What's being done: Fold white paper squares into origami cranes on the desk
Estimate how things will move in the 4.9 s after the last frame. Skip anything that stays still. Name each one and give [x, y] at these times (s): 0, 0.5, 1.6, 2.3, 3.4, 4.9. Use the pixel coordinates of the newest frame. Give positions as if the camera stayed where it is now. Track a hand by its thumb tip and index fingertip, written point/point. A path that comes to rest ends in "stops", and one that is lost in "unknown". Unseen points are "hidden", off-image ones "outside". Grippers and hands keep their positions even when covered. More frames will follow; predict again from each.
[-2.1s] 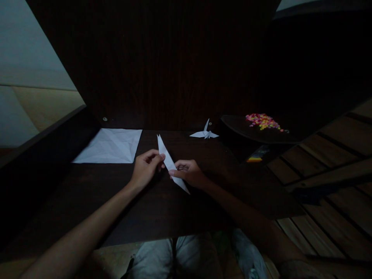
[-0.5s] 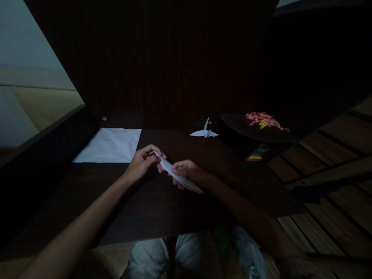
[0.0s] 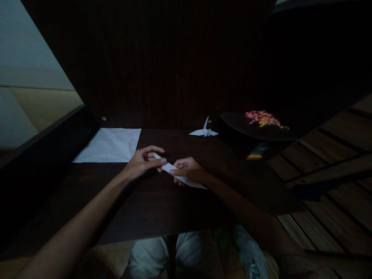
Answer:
partly folded white origami paper: [177, 173] [170, 162] [165, 175] [169, 170] [174, 165] [173, 161]
left hand: [164, 163]/[164, 154] [160, 160]/[158, 158] [176, 175]/[173, 181] [175, 165]/[173, 173] [177, 163]/[172, 159] [173, 160]/[172, 162]
right hand: [169, 173]/[172, 174] [180, 168]/[180, 168] [183, 151]/[180, 152] [175, 162]/[171, 159] [181, 153]/[179, 161] [174, 162]/[177, 161]

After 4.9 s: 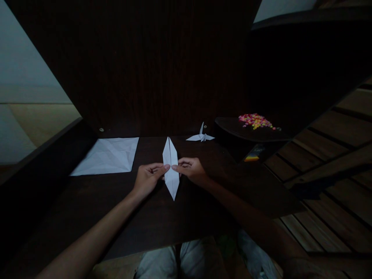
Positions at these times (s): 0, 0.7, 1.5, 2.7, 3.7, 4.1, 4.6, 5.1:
partly folded white origami paper: [171, 168] [170, 173] [173, 168] [173, 161] [171, 160] [165, 156] [174, 175] [173, 176]
left hand: [171, 167]/[170, 169] [168, 165]/[167, 167] [173, 173]/[172, 168] [171, 169]/[161, 160] [167, 164]/[165, 162] [158, 163]/[159, 158] [169, 184]/[171, 184] [166, 181]/[170, 181]
right hand: [172, 169]/[175, 168] [171, 171]/[175, 173] [175, 164]/[177, 165] [177, 162]/[180, 158] [174, 164]/[179, 163] [178, 162]/[177, 162] [178, 171]/[179, 174] [176, 181]/[178, 181]

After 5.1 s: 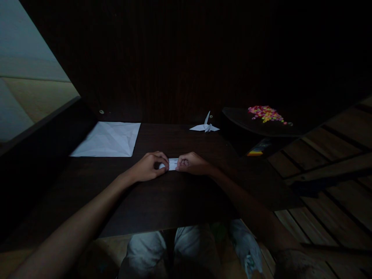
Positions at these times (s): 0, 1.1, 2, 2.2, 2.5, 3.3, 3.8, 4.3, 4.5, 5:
left hand: [167, 169]/[170, 169] [169, 167]/[167, 169] [168, 168]/[168, 166] [166, 169]/[169, 167] [158, 171]/[169, 166] [175, 168]/[173, 169] [175, 166]/[173, 168] [176, 167]/[172, 169] [175, 167]/[172, 168] [173, 167]/[173, 167]
right hand: [176, 170]/[179, 169] [175, 168]/[178, 168] [179, 169]/[182, 167] [183, 169]/[185, 166] [188, 165]/[184, 166] [181, 168]/[180, 169] [180, 167]/[180, 168] [183, 169]/[184, 166] [187, 169]/[187, 165] [178, 168]/[180, 165]

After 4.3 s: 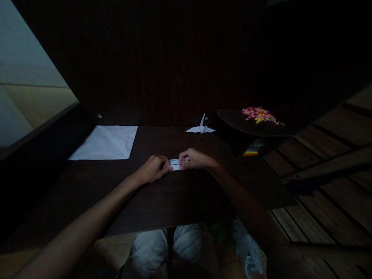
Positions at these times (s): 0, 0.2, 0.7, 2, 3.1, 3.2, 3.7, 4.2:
left hand: [173, 168]/[169, 171] [172, 169]/[168, 169] [170, 168]/[170, 169] [164, 161]/[167, 158] [164, 163]/[163, 154] [164, 162]/[161, 152] [168, 160]/[166, 151] [168, 160]/[165, 155]
right hand: [180, 171]/[181, 167] [184, 170]/[184, 166] [175, 169]/[177, 166] [174, 166]/[175, 165] [170, 163]/[171, 155] [171, 162]/[173, 153] [172, 156]/[177, 147] [168, 161]/[171, 158]

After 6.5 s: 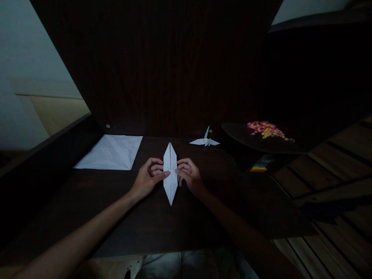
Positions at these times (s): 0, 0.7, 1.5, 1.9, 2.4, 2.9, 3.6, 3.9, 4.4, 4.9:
left hand: [170, 174]/[162, 165] [166, 176]/[168, 168] [168, 172]/[169, 171] [173, 179]/[172, 174] [171, 176]/[174, 174] [167, 172]/[169, 170] [168, 169]/[169, 165] [168, 169]/[169, 165] [167, 168]/[169, 169] [168, 169]/[168, 170]
right hand: [176, 170]/[179, 164] [180, 174]/[177, 170] [176, 170]/[178, 160] [172, 175]/[176, 171] [173, 174]/[176, 173] [176, 172]/[178, 171] [176, 170]/[175, 169] stops

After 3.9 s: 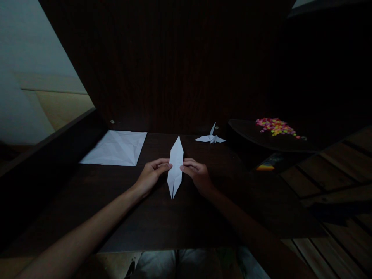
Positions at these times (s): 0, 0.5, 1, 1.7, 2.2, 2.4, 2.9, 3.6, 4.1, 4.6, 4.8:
partly folded white origami paper: [176, 167] [175, 170] [175, 172] [174, 172] [177, 173] [178, 172] [176, 173] [177, 173] [175, 175] [177, 181] [177, 182]
left hand: [173, 166]/[174, 162] [173, 165]/[175, 166] [173, 166]/[174, 166] [172, 165]/[171, 156] [175, 168]/[168, 161] [177, 170]/[173, 171] [175, 168]/[166, 166] [178, 173]/[169, 158] [178, 173]/[176, 171] [180, 176]/[180, 176] [179, 177]/[181, 177]
right hand: [181, 168]/[180, 166] [179, 169]/[180, 164] [179, 168]/[180, 165] [179, 169]/[179, 165] [180, 168]/[185, 158] [181, 167]/[187, 158] [179, 169]/[185, 159] [179, 170]/[186, 158] [178, 171]/[182, 163] [179, 171]/[184, 176] [180, 168]/[184, 176]

